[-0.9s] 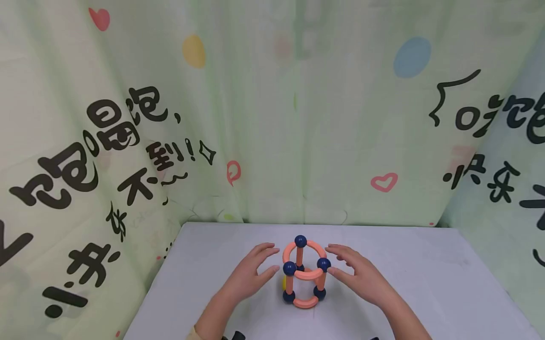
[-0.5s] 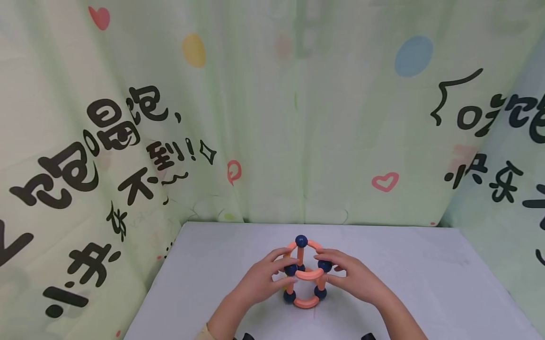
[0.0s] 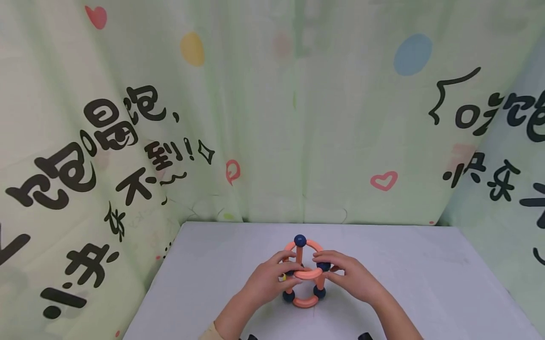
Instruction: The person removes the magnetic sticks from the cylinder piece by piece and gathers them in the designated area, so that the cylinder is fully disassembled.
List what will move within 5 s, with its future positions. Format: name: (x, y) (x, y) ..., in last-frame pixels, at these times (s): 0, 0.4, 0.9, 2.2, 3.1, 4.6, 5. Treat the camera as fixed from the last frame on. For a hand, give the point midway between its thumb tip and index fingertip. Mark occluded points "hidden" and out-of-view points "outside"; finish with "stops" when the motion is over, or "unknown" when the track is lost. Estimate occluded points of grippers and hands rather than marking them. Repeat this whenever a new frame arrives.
left hand: (310, 273) (310, 273) (309, 272) (307, 271) (307, 272) (297, 291) (299, 292)

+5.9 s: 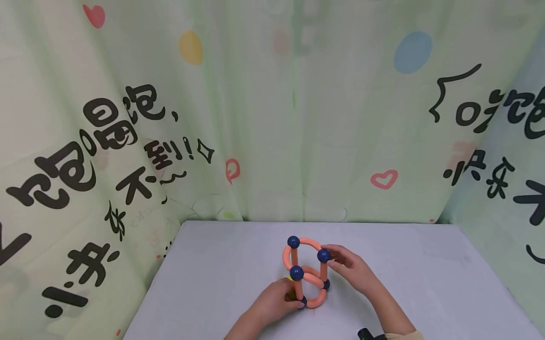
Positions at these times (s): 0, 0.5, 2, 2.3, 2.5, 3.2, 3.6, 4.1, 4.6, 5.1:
curved pink magnetic stick: (313, 280) (314, 279) (313, 278) (313, 278) (315, 277) (338, 278) (354, 273) (367, 270) stops
left hand: (310, 298) (294, 281) (308, 270) stops
right hand: (330, 251) (335, 250) (311, 273) (311, 273) (312, 273) (337, 268) (355, 260) (367, 255) (371, 259) (368, 260)

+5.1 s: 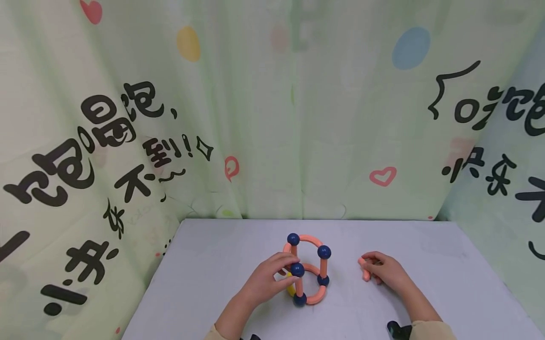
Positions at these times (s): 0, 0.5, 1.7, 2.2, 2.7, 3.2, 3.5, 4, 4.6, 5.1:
left hand: (308, 267) (308, 267) (294, 249) (295, 244) (297, 248) stops
right hand: (367, 258) (368, 253) (337, 249) (304, 264) (299, 264) (299, 265) (299, 264) (300, 264) stops

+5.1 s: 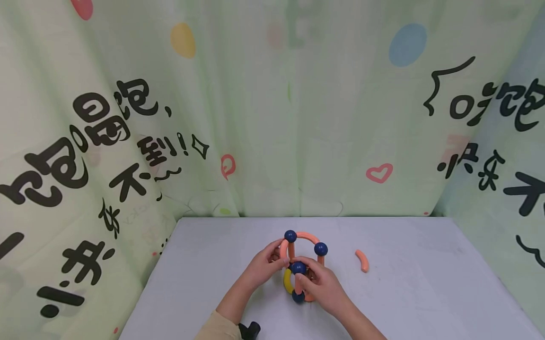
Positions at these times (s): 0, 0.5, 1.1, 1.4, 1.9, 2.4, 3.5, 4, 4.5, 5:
dark blue magnetic ball: (299, 269) (298, 270) (298, 270) (299, 270) (298, 270) (301, 267) (376, 255) (375, 258) stops
right hand: (301, 264) (300, 264) (301, 267) (301, 267) (301, 265) (305, 263) (378, 249) (379, 253) (379, 254) (381, 248)

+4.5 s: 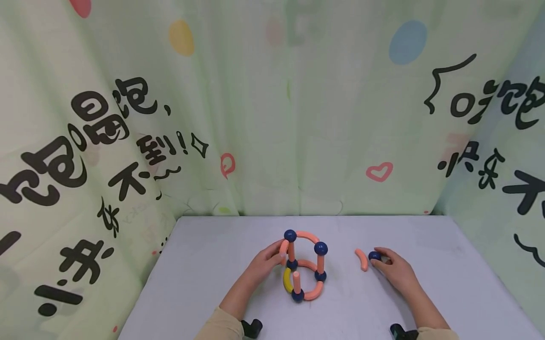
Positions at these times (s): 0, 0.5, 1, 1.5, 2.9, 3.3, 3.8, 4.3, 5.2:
straight pink magnetic stick: (297, 282) (297, 282) (297, 282) (297, 282) (296, 282) (297, 281) (297, 281) (300, 279) (333, 281)
right hand: (378, 253) (381, 247) (361, 249) (330, 273) (301, 278) (302, 278) (302, 278) (303, 274) (336, 271)

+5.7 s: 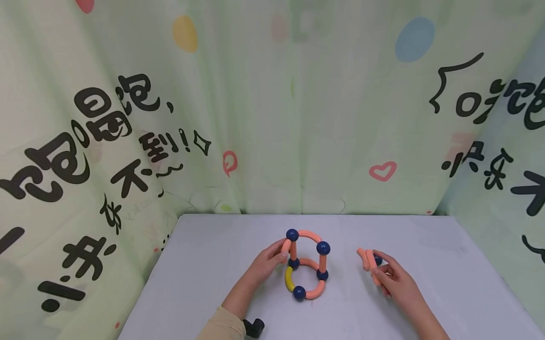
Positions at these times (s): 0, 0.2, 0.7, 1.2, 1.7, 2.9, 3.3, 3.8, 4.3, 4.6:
straight pink magnetic stick: (373, 267) (384, 263) stops
curved pink magnetic stick: (285, 248) (285, 248) (285, 248) (286, 248) (284, 251) (284, 251) (284, 252) (285, 260) (288, 268) (288, 268)
left hand: (297, 242) (297, 242) (296, 242) (296, 242) (294, 240) (294, 238) (294, 240) (291, 252) stops
right hand: (377, 256) (386, 252) (393, 252) (392, 255) (395, 256) (328, 267) (328, 269) (326, 266) stops

